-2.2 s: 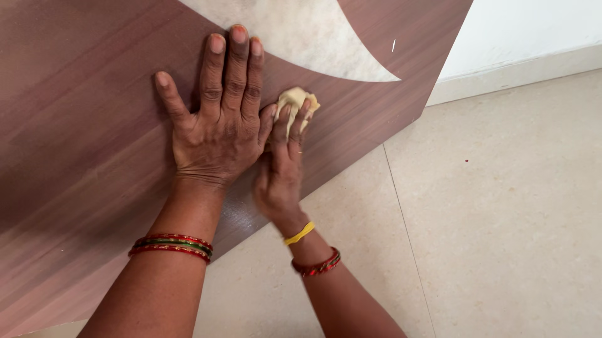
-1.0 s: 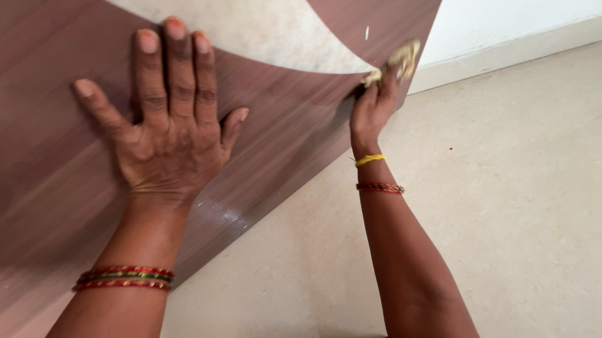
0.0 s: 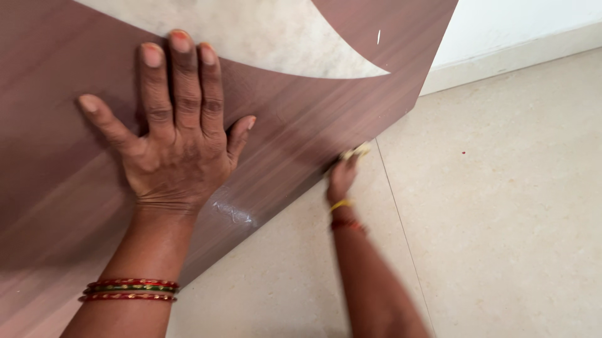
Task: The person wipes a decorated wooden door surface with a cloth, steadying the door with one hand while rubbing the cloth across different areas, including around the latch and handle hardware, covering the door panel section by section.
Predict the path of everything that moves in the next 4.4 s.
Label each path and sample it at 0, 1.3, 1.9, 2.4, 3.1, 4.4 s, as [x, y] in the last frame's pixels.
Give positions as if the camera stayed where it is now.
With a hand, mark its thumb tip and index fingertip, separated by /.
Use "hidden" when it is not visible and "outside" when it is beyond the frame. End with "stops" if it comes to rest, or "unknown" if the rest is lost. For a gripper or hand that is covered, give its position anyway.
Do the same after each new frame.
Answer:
pale yellow cloth: [356, 152] [310, 145] [323, 98] [354, 86] [358, 102] outside
left hand: [249, 111]/[203, 51] [249, 114]/[215, 48] [252, 110]/[218, 51] [255, 112]/[223, 56] [261, 110]/[226, 58] [275, 124]/[246, 55]
right hand: [353, 147]/[344, 144] [288, 159]/[294, 146] [301, 124]/[318, 97] [355, 100]/[370, 77] [344, 106]/[358, 87] outside

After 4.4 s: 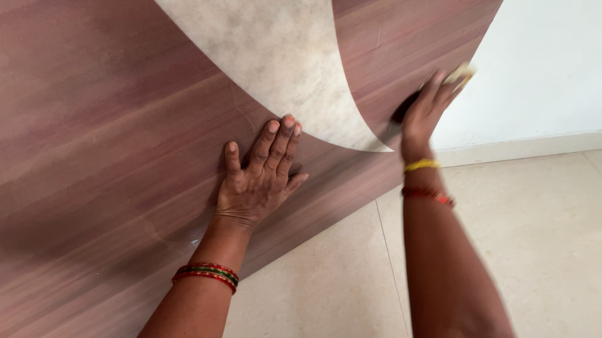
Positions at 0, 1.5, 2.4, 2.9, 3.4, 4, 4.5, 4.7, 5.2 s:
pale yellow cloth: [457, 77] [375, 38] [216, 209] [264, 180] [293, 176] [226, 237] [305, 213] [241, 255] [307, 228]
left hand: [305, 176]/[299, 126] [230, 215]/[204, 184] [188, 240]/[128, 195] [184, 240]/[120, 197] [185, 247]/[132, 196] [184, 244]/[125, 196] [180, 253]/[130, 187] [178, 251]/[126, 186] [180, 252]/[131, 188]
right hand: [439, 74]/[471, 68] [359, 37]/[391, 9] [232, 232]/[204, 216] [249, 217]/[245, 196] [268, 206]/[279, 182] [219, 268]/[217, 243] [276, 228]/[300, 203] [240, 281]/[238, 255] [287, 248]/[307, 214]

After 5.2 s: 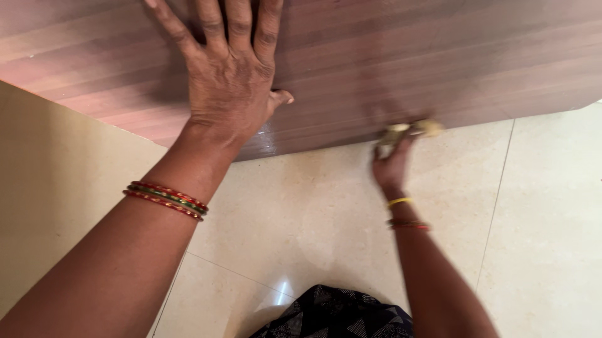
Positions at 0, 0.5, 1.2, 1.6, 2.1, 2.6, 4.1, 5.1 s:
pale yellow cloth: [406, 132] [429, 129] [453, 128] [377, 127] [333, 102] [300, 145] [285, 95] [237, 131]
left hand: [288, 99]/outside [290, 101]/outside [295, 101]/outside [299, 102]/outside [294, 74]/[289, 5] [303, 87]/[297, 3] [278, 108]/[262, 74] [288, 123]/[232, 124]
right hand: [373, 145]/[415, 116] [419, 117]/[422, 104] [443, 110]/[442, 105] [335, 145]/[369, 123] [322, 137]/[314, 121] [309, 165]/[296, 150] [277, 69]/[237, 43] [275, 37]/outside

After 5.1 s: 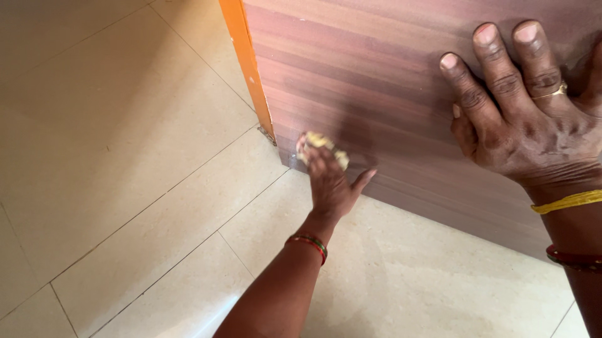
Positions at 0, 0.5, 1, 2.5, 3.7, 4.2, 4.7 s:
pale yellow cloth: [321, 150] [294, 130] [352, 190] [358, 116] [420, 93] outside outside
left hand: [373, 170]/[319, 141] [326, 126]/[288, 121] [331, 169]/[331, 171] [392, 152]/[401, 121] outside outside outside
right hand: [462, 104]/[458, 53] [464, 100]/[460, 51] [466, 103]/[459, 55] [450, 112]/[455, 60] [433, 110]/[408, 75] outside [541, 25]/outside

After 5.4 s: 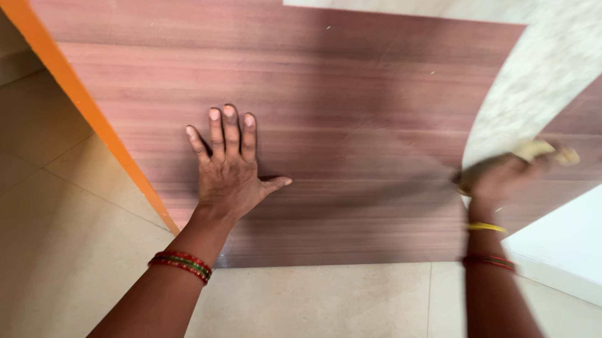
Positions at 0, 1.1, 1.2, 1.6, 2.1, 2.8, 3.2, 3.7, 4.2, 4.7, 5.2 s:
pale yellow cloth: [527, 158] [487, 29] [423, 13] [124, 82] outside outside outside outside outside outside outside
left hand: [287, 183]/[246, 114] [270, 189]/[248, 115] [269, 189]/[248, 115] [268, 189]/[249, 123] [270, 192]/[252, 118] [279, 193]/[252, 116] [283, 190]/[249, 118] [545, 15]/outside outside outside outside
right hand: [521, 152]/[567, 147] [438, 43]/[508, 8] [372, 36]/outside [120, 111]/[55, 85] outside outside outside outside outside outside outside

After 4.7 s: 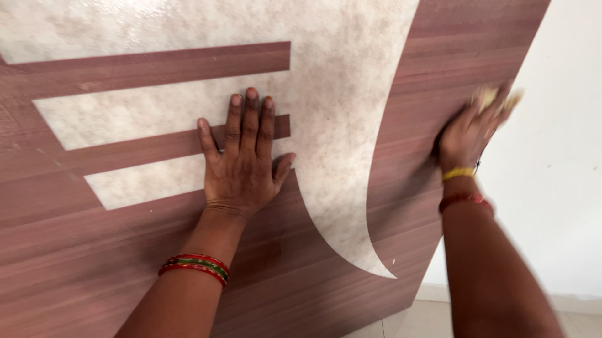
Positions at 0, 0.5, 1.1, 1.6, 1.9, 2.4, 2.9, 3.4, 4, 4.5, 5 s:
pale yellow cloth: [492, 101] [438, 108] [431, 211] [420, 206] [441, 79] [285, 103] [472, 85] outside outside outside outside
right hand: [478, 102]/[507, 84] [401, 119]/[440, 111] [412, 211]/[433, 203] [413, 212]/[421, 202] [429, 74]/[444, 56] [284, 116]/[269, 83] [490, 77]/[503, 60] [362, 17]/outside [463, 14]/outside outside outside

